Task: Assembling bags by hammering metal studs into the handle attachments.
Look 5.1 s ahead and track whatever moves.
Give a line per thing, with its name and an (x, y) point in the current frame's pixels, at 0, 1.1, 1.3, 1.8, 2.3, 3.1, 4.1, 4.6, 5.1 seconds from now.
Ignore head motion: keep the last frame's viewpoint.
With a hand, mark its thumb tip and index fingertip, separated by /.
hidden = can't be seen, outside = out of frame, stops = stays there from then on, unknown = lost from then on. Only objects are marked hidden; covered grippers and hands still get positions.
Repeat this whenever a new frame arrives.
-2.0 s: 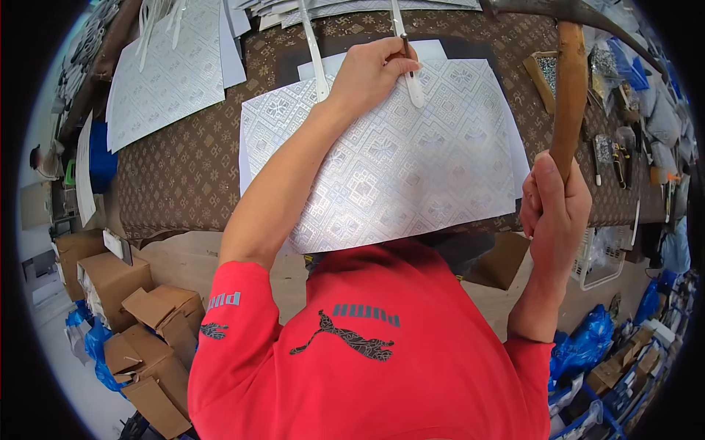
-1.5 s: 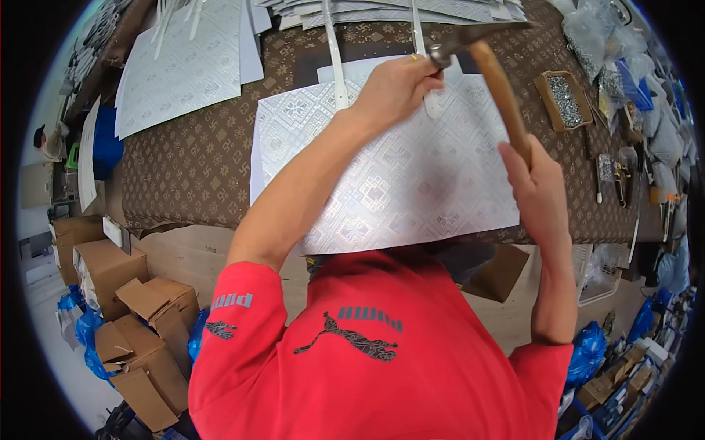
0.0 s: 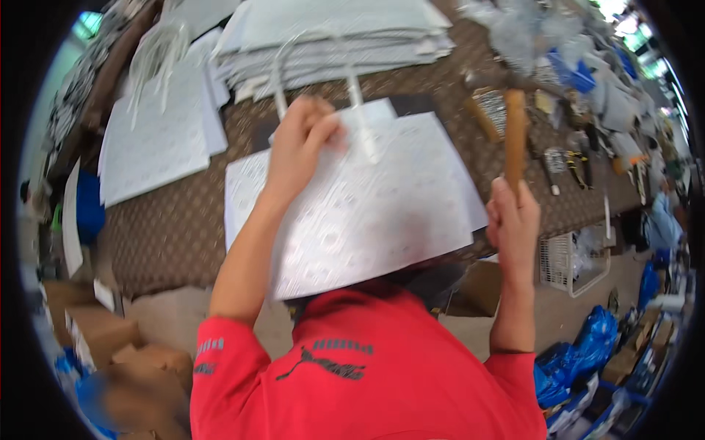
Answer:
wooden-handled hammer: (514, 137) (557, 190) (558, 191) (560, 193) (559, 184) (556, 182) (558, 184) (453, 127) (407, 87)
thin metal punch: hidden hidden hidden (263, 51) (181, 154) (306, 187) (341, 207) (290, 131) (292, 137)
white patterned bag panel with handle: (355, 198) outside outside (327, 9) (327, 9) (327, 9) (327, 9) (327, 9) hidden
white patterned bag panel with handle: (154, 137) (154, 137) (154, 137) (154, 137) (152, 139) (290, 148) (338, 197) (347, 202) (347, 202)
right hand: (499, 177)/(500, 198) (536, 198)/(530, 207) unknown

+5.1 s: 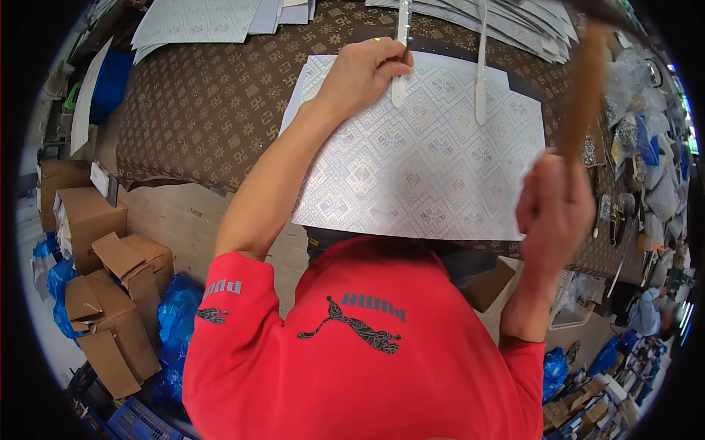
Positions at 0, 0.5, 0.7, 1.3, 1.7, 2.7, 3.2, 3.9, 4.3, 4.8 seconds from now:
wooden-handled hammer: (584, 93) (573, 94) (578, 118) (574, 108) (494, 103) (620, 145) (583, 134) (616, 170) (576, 152) (616, 201)
thin metal punch: (403, 59) (402, 52) (381, 37) (401, 75) (413, 80) (491, 78) (493, 75) (489, 99) (494, 102) (434, 87)
left hand: (408, 68)/(405, 62) (407, 65)/(402, 57) (394, 51)/(396, 47) (404, 86)/(401, 83) (405, 91)/(402, 88) (494, 92)/(488, 86) (494, 86)/(486, 84) (490, 107)/(487, 104) (497, 118)/(487, 105) (426, 117)/(439, 94)
right hand: (548, 153)/(538, 168) (534, 157)/(527, 176) (547, 180)/(535, 197) (543, 181)/(532, 194) (507, 167)/(503, 184) (592, 190)/(577, 201) (561, 181)/(554, 197) (588, 213)/(575, 227) (560, 199)/(556, 220) (590, 222)/(579, 236)

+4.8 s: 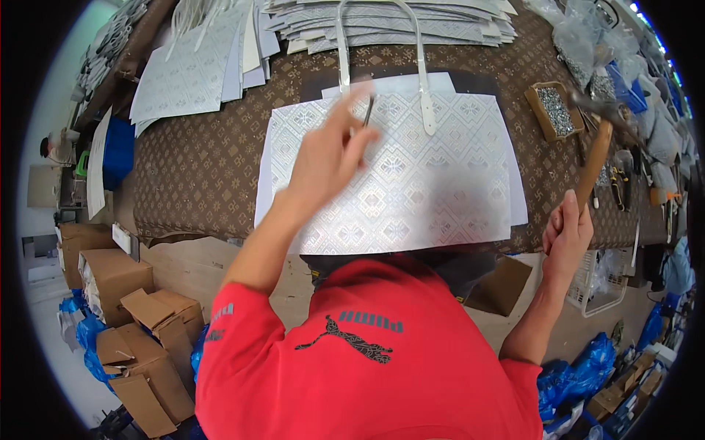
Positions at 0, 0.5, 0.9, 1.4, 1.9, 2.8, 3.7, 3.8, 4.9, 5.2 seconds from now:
wooden-handled hammer: (595, 159) (599, 194) (599, 197) (596, 197) (601, 195) (604, 202) (595, 189) (601, 198) stops
thin metal punch: (369, 111) (366, 172) (365, 51) outside (381, 20) hidden hidden hidden hidden hidden
white patterned bag panel with handle: (391, 174) (387, 158) outside outside stops
white patterned bag panel with handle: (182, 75) (182, 75) (182, 75) (182, 75) (182, 75) (182, 75) (135, 22) outside (397, 168) (392, 169)
left hand: (369, 139)/(375, 115) (362, 207)/(373, 190) unknown

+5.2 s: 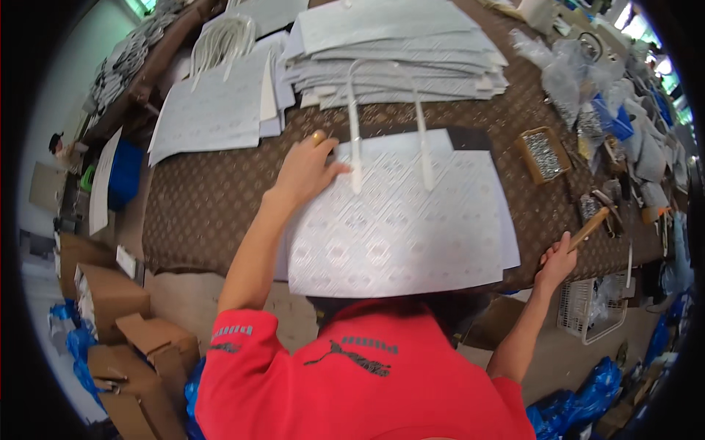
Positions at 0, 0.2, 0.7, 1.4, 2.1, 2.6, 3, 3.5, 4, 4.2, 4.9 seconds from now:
wooden-handled hammer: (588, 228) (590, 226) (512, 171) (528, 118) (458, 161) (476, 132) (445, 157) (537, 170) (549, 149) (501, 156) (531, 179)
thin metal punch: hidden hidden (351, 145) (356, 151) (357, 162) (358, 167) (361, 167) (424, 146) (430, 148) (436, 149) (432, 164)
left hand: (336, 170)/(337, 146) (323, 154)/(328, 130) (350, 153)/(353, 145) (359, 161)/(358, 156) (360, 170)/(360, 168) (360, 176)/(358, 173) (358, 168)/(357, 166) (428, 152)/(427, 151) (435, 155)/(430, 152) (438, 161)/(434, 155) (433, 169)/(432, 169)
right hand: (569, 232)/(563, 243) (571, 229)/(565, 241) (490, 210)/(487, 223) (501, 170)/(486, 190) (456, 213)/(457, 227) (458, 206)/(460, 219) (452, 213)/(458, 231) (522, 217)/(517, 239) (532, 208)/(525, 229) (524, 198)/(518, 218) (520, 223)/(516, 244)

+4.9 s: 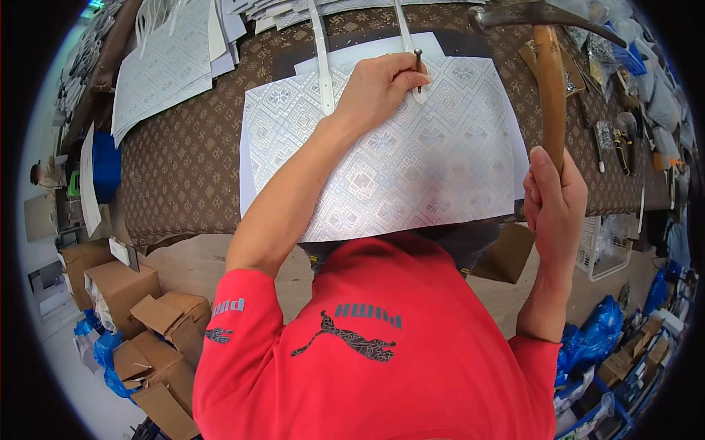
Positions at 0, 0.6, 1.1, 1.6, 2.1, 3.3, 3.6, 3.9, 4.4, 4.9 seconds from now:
wooden-handled hammer: (552, 90) (525, 90) (596, 133) (602, 156) (599, 156) (603, 154) (605, 154) (601, 151) (605, 156) (591, 121)
thin metal punch: (419, 71) (419, 70) (393, 167) hidden hidden (162, 73) (189, 68) (296, 63) (468, 192) (286, 72)
white patterned bag panel with handle: (383, 148) (383, 148) (383, 148) outside hidden outside outside outside outside hidden
white patterned bag panel with handle: (163, 68) (163, 68) (163, 68) (163, 68) (163, 68) (168, 62) (119, 32) (272, 31) (382, 137) (385, 144)
left hand: (421, 77)/(419, 78) (420, 81)/(411, 74) (370, 194)/(388, 169) (180, 81)/(184, 60) unknown
right hand: (541, 146)/(534, 171) (528, 148)/(529, 174) (577, 152)/(570, 170) (582, 162)/(571, 174) (580, 161)/(571, 172) (583, 155)/(575, 165) (584, 157)/(576, 169) (582, 155)/(575, 170) (584, 158)/(577, 172) (563, 142)/(557, 164)

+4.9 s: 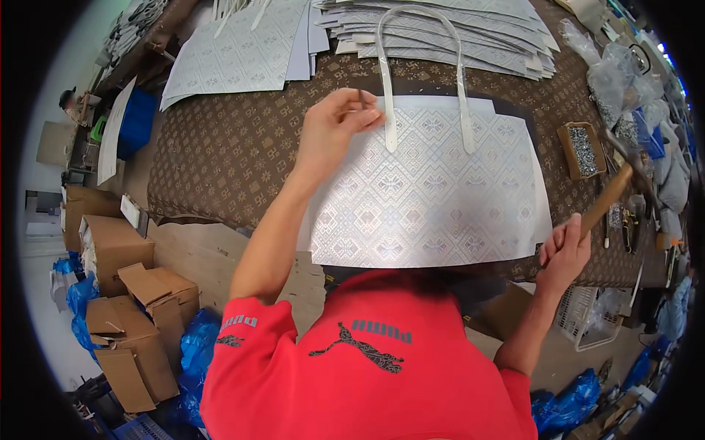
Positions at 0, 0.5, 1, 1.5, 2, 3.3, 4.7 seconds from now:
wooden-handled hammer: (605, 200) (536, 149) (619, 122) (520, 113) (501, 130) (586, 159) (577, 162)
thin metal punch: (362, 101) (389, 101) (393, 105) (376, 91) (391, 121) (466, 104) (474, 125)
left hand: (370, 119)/(372, 89) (393, 114)/(392, 110) (396, 115)/(394, 108) (389, 106)/(388, 104) (398, 132)/(394, 128) (472, 113)/(468, 110) (476, 132)/(473, 132)
right hand: (578, 215)/(569, 233) (507, 192)/(501, 206) (557, 152)/(542, 171) (501, 172)/(499, 191) (492, 186)/(490, 202) (564, 203)/(555, 222) (560, 207)/(554, 223)

